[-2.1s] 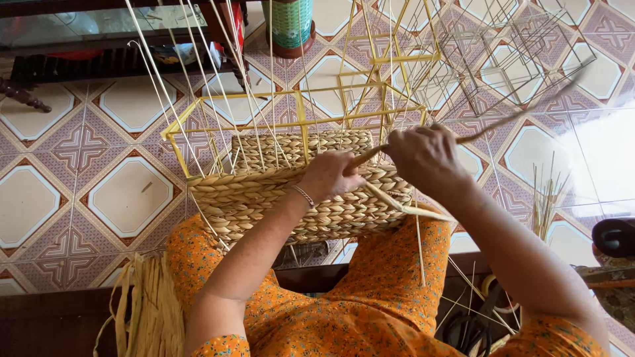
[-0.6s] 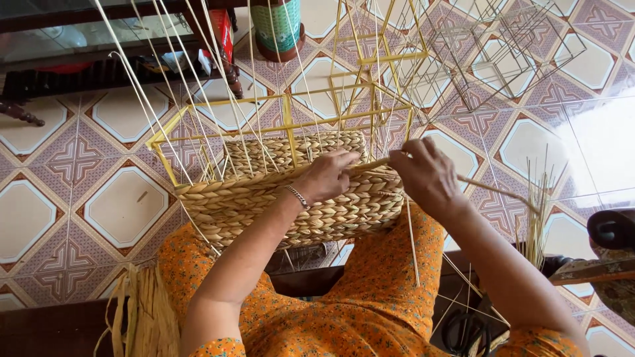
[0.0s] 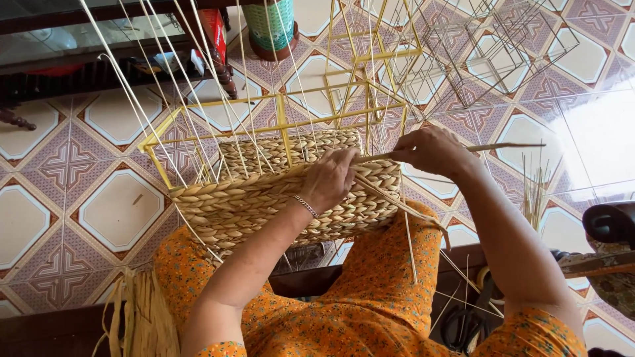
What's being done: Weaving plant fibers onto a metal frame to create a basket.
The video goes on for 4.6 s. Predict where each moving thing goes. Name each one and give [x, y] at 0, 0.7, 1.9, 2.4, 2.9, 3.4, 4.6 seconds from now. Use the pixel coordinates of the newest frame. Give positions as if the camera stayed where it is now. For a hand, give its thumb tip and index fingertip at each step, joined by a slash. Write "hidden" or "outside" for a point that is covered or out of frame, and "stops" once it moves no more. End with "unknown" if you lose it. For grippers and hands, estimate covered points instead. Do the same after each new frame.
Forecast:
dried brown fiber strand: [456, 150] [422, 182] [485, 157] [432, 165] [436, 184] [457, 143] [426, 170]
dried tan fiber strand: [402, 204] [383, 191] [413, 210] [396, 186] [406, 187] [417, 187] hidden
left hand: [352, 165]/[352, 160] [347, 153]/[343, 155] [370, 164]/[358, 168] [361, 160]/[356, 164] [369, 155]/[364, 150] [378, 180]/[373, 174] [367, 142]/[378, 124]
right hand: [392, 158]/[395, 156] [365, 170]/[382, 170] [405, 152]/[409, 155] [374, 164]/[390, 156] [391, 178]/[393, 169] [401, 147]/[414, 151] [402, 176]/[406, 163]

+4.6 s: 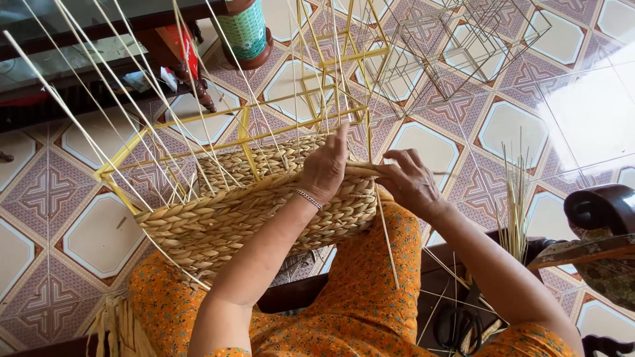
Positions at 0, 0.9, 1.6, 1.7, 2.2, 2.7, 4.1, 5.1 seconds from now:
dried brown fiber strand: [397, 171] [405, 154] [394, 177] [394, 172] [415, 138] [361, 126] [349, 114] [360, 127]
dried tan fiber strand: hidden [405, 171] hidden hidden hidden hidden [370, 158] [377, 170]
left hand: [339, 146]/[347, 128] [361, 158]/[362, 154] [347, 146]/[343, 146] [345, 143]/[342, 141] [368, 164]/[361, 162] [355, 158]/[352, 154] [353, 156]/[348, 144] [354, 160]/[361, 161]
right hand: [374, 179]/[377, 166] [398, 156]/[401, 157] [377, 168]/[377, 158] [371, 187]/[376, 154] [381, 152]/[375, 153] [363, 148]/[359, 149] [371, 121]/[368, 127] [374, 140]/[364, 138]

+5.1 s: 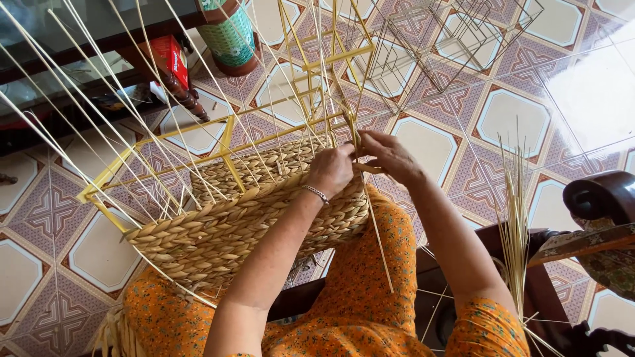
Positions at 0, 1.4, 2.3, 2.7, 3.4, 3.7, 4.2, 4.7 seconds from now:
dried brown fiber strand: [349, 124] [440, 140] [354, 170] [346, 139] [320, 219] [344, 199] [358, 229] [338, 217]
dried tan fiber strand: [369, 168] hidden hidden hidden [365, 180] [332, 156] [319, 152] hidden
left hand: [346, 158]/[353, 159] [357, 155]/[354, 153] [347, 157]/[345, 145] [351, 149]/[330, 122] [327, 202]/[334, 194] [340, 169]/[337, 147] [343, 181]/[345, 173] [300, 170]/[304, 167]
right hand: [364, 137]/[354, 135] [366, 158]/[370, 149] [357, 141]/[353, 140] [359, 143]/[349, 144] [350, 162]/[345, 150] [350, 157]/[345, 148] [334, 154]/[336, 152] [344, 153]/[346, 152]

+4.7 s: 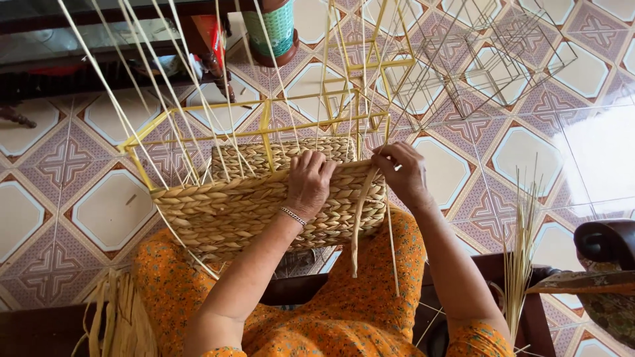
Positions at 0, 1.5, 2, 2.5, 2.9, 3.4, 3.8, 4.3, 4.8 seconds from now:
woven basket on yellow metal frame: [268, 188] [282, 187] [282, 187] [280, 188] [273, 185] [269, 174] [265, 178] stops
dried brown fiber strand: [358, 216] [361, 194] [359, 198] [361, 217] [361, 218] [364, 219] [355, 216] [328, 160] [370, 129]
long pale fiber strand: hidden outside [97, 336] [235, 228] [253, 197] [239, 196] [239, 200] [233, 210] [231, 222]
left hand: [327, 165]/[331, 163] [117, 304]/[115, 307] [100, 319]/[98, 319] [276, 211]/[277, 204] [342, 167]/[341, 163] [376, 165]/[368, 158] [376, 168]/[364, 159] [355, 157]/[349, 155] [370, 143]/[360, 148]
right hand: [375, 156]/[377, 154] [384, 150]/[388, 153] [382, 152]/[386, 153] [389, 165]/[391, 164] [385, 167]/[387, 162] [381, 169]/[384, 164] [382, 159]/[383, 159] [367, 160]/[364, 152] [370, 158]/[371, 155]

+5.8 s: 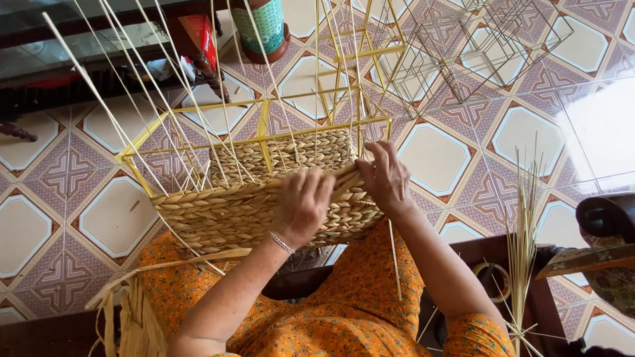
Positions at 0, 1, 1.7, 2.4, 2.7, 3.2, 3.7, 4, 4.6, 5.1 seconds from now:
long pale fiber strand: [238, 253] [228, 183] [255, 216] [264, 221] [263, 224] [254, 235] [274, 236] [260, 235] [241, 192] [251, 204]
left hand: [322, 186]/[327, 177] [349, 160]/[349, 156] [334, 146]/[332, 145] [325, 169]/[336, 179] [330, 201]/[339, 180] [299, 207]/[305, 187] [311, 199]/[317, 181] [313, 214]/[307, 197] [244, 194]/[240, 187] [268, 230]/[258, 218]
right hand: [359, 157]/[369, 145] [361, 164]/[360, 163] [362, 160]/[361, 157] [355, 157]/[355, 153] [346, 164]/[349, 168] [346, 165]/[350, 167] [352, 156]/[350, 156] [341, 171]/[342, 167] [380, 154]/[371, 166] [354, 172]/[353, 168]

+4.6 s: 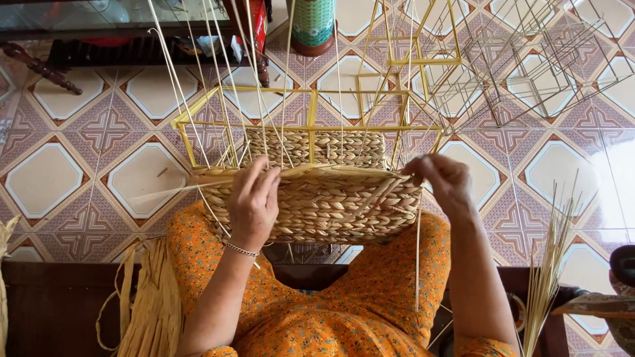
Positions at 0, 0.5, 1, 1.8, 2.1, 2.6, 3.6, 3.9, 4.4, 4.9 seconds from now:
long pale fiber strand: [278, 176] [285, 189] [278, 195] [270, 204] [269, 208] [271, 214] [268, 224] [267, 224] [287, 222] [293, 220]
left hand: [280, 179]/[277, 170] [303, 215]/[297, 201] [341, 179]/[341, 177] [363, 172]/[362, 170] [360, 163]/[368, 157] [374, 165]/[369, 166] [362, 187]/[357, 186] [343, 175]/[334, 181] [198, 208]/[196, 207] [156, 270]/[151, 270]
right hand: [420, 160]/[409, 171] [390, 174]/[391, 170] [390, 162]/[396, 163] [376, 182]/[374, 165] [380, 183]/[379, 171] [389, 173]/[390, 167] [375, 166]/[375, 164] [374, 165]/[375, 165] [377, 163]/[377, 158] [378, 165]/[379, 157]

